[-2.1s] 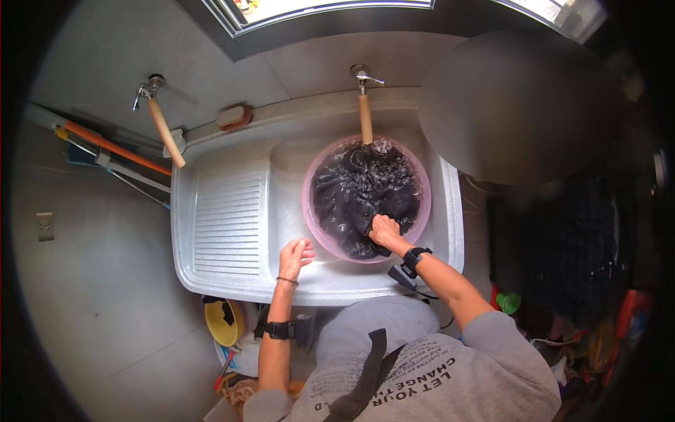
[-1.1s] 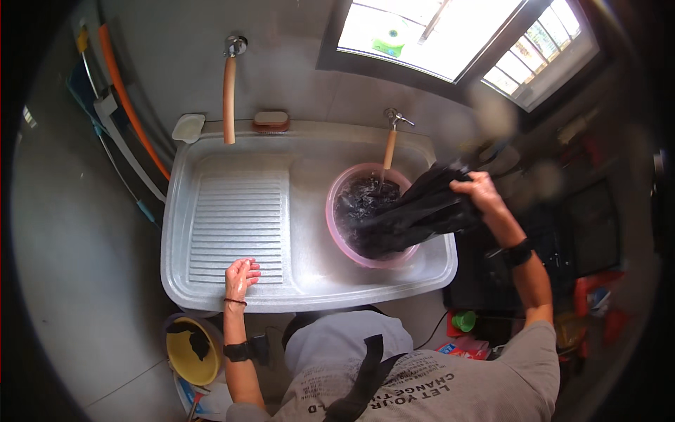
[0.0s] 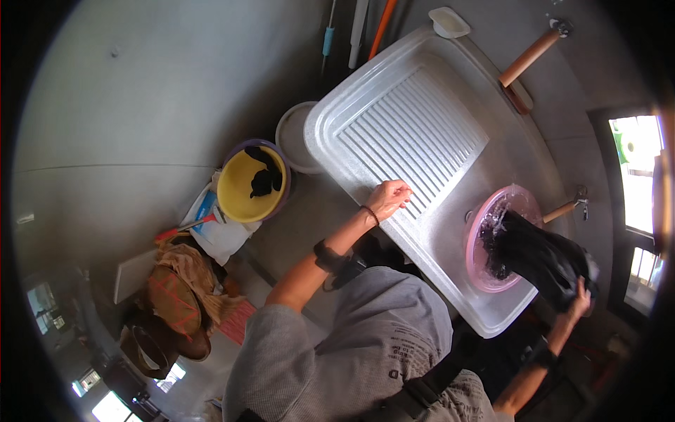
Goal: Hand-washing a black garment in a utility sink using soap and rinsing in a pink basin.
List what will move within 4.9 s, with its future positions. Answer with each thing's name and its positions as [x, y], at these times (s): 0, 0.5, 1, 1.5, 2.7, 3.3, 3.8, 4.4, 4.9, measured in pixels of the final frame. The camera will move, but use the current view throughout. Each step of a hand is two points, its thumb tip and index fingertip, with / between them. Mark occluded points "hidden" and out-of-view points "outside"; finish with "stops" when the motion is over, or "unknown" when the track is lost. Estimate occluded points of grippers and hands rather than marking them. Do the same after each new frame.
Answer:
black garment: [543, 258] [546, 259] [631, 302] [598, 325] [511, 253] [497, 244] [510, 244] [521, 262] [577, 296]
left hand: [411, 191]/[410, 196] [443, 221]/[445, 168] [528, 293]/[565, 230] [580, 222]/[578, 220] [505, 235]/[508, 231] [487, 234]/[491, 228] [491, 250]/[494, 227] [431, 218]/[432, 203] [425, 222]/[426, 211]

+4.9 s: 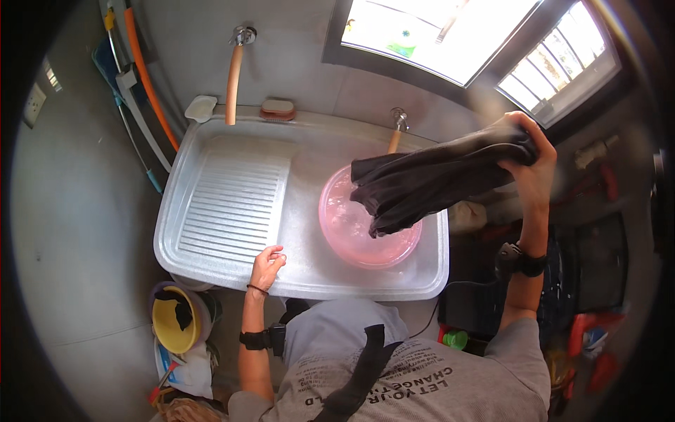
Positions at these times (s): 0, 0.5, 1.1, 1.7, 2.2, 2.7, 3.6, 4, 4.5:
black garment: [438, 179] [383, 217] [421, 207] [417, 209] [433, 173] [415, 161] [326, 172] [328, 190] [338, 194]
left hand: [284, 256]/[282, 247] [298, 240]/[297, 231] [344, 191]/[335, 191] [313, 197]/[311, 202] [361, 237]/[368, 255] [322, 206]/[375, 190] [294, 161]/[318, 155] [314, 183]/[331, 175] [344, 178]/[340, 167]
right hand: [499, 159]/[505, 119] [412, 203]/[404, 183] [454, 189]/[450, 170] [488, 186]/[492, 166] [484, 140]/[484, 114] [494, 153]/[500, 122] [381, 238]/[390, 206] [370, 177]/[358, 121] [336, 158]/[352, 151]

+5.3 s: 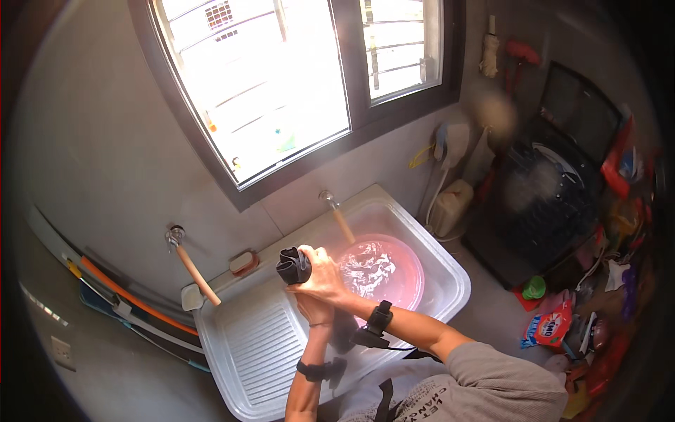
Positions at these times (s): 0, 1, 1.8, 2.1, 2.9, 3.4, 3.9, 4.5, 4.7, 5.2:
black garment: [316, 295] [368, 320] [384, 250] [368, 254] [367, 237] [401, 292] [369, 271] [379, 254] [370, 259] [365, 281]
left hand: [326, 276]/[309, 269] [305, 303]/[321, 293] [383, 310]/[379, 300] [402, 307]/[398, 300] [379, 301]/[369, 291] [318, 280]/[347, 266] [297, 281]/[301, 269] [398, 299]/[394, 281] [409, 309]/[410, 290] [411, 308]/[412, 300]
right hand: [290, 286]/[300, 247] [374, 354]/[342, 314] [375, 212]/[376, 204] [348, 230]/[347, 210] [367, 214]/[371, 180] [445, 279]/[423, 275] [415, 210]/[405, 210] [363, 226]/[361, 223] [348, 236]/[345, 225] [343, 274]/[336, 253]

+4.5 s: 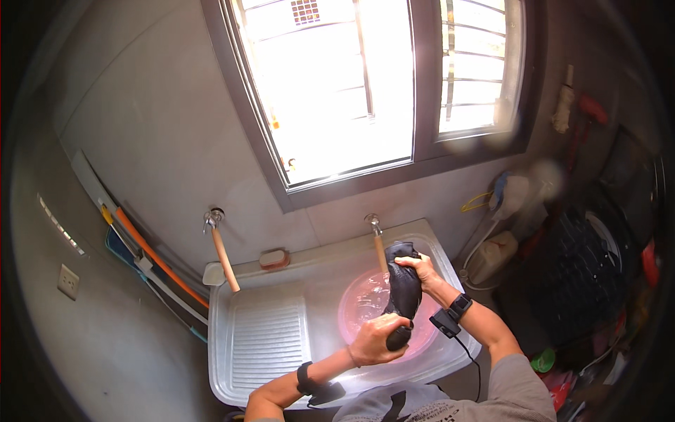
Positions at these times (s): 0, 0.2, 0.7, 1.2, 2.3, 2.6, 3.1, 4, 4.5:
black garment: [404, 293] [394, 296] [383, 314] [379, 319] [410, 303] [428, 321] [404, 301] [391, 318] [409, 300]
left hand: [405, 343]/[408, 326] [412, 355]/[420, 337] [417, 351]/[421, 344] [417, 347]/[422, 340] [359, 314]/[389, 312] [351, 291]/[369, 289] [336, 311]/[354, 305] [333, 312]/[331, 300] [428, 361]/[434, 344]
right hand: [398, 260]/[397, 256] [381, 267]/[381, 255] [363, 303]/[364, 280] [364, 317]/[365, 299] [418, 316]/[422, 277] [472, 312]/[457, 290] [465, 262]/[452, 251] [458, 278]/[447, 280] [422, 247]/[407, 260]

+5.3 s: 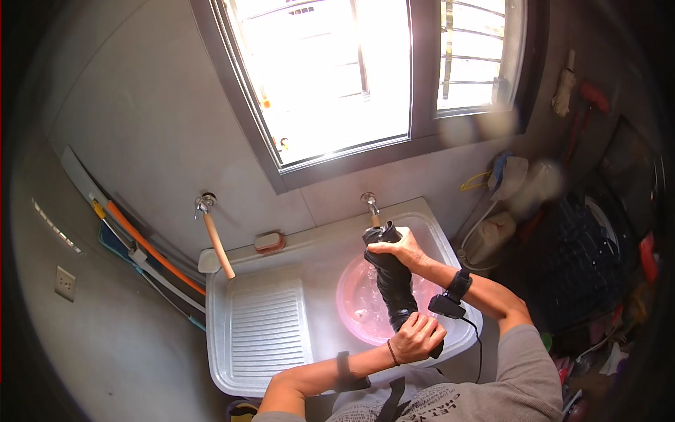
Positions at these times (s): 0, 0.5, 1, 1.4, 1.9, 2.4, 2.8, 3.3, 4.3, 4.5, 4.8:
black garment: [394, 283] [398, 292] [395, 297] [394, 298] [394, 299] [408, 271] [410, 268] [417, 327] [413, 280] [407, 283] [404, 284]
left hand: [434, 337]/[435, 328] [439, 334]/[437, 330] [434, 329]/[439, 321] [431, 326]/[437, 318] [420, 329]/[425, 320] [374, 311]/[368, 286] [391, 330]/[394, 317] [349, 282]/[365, 276] [355, 300]/[368, 293] [351, 304]/[363, 298] [343, 303]/[357, 296]
right hand: [372, 245]/[373, 239] [370, 267]/[375, 259] [365, 280]/[371, 265] [364, 283]/[367, 268] [369, 278]/[375, 263] [431, 218]/[430, 211] [440, 260]/[430, 232] [465, 343]/[460, 334] [462, 258]/[472, 225] [459, 266]/[459, 229] [450, 275]/[452, 231]

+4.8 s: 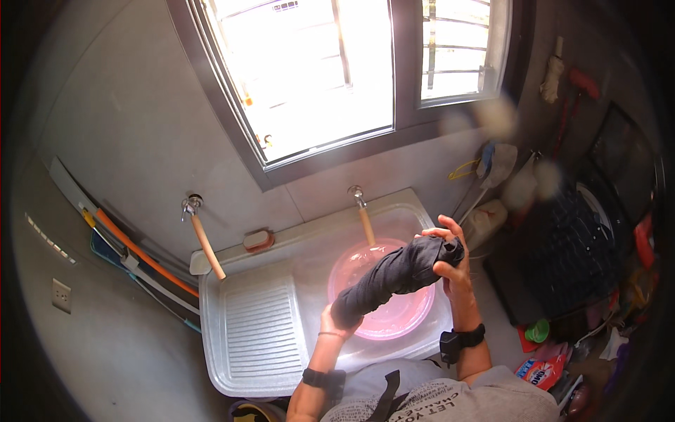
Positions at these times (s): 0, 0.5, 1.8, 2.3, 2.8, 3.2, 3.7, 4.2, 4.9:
black garment: [394, 276] [380, 279] [398, 279] [369, 293] [379, 306] [381, 308] [389, 294] [391, 283] [368, 310]
left hand: [336, 298]/[349, 290] [304, 284]/[300, 283] [327, 298]/[340, 294] [301, 280]/[295, 276] [302, 287]/[305, 286] [304, 291]/[307, 291] [340, 291]/[331, 283] [414, 331]/[412, 330] [398, 337]/[396, 336]
right hand: [440, 266]/[441, 221] [453, 252]/[445, 248] [452, 260]/[457, 232] [444, 262]/[440, 248] [441, 281]/[438, 267] [442, 283]/[436, 270] [431, 254]/[428, 253] [383, 249]/[389, 248] [348, 297]/[352, 290]

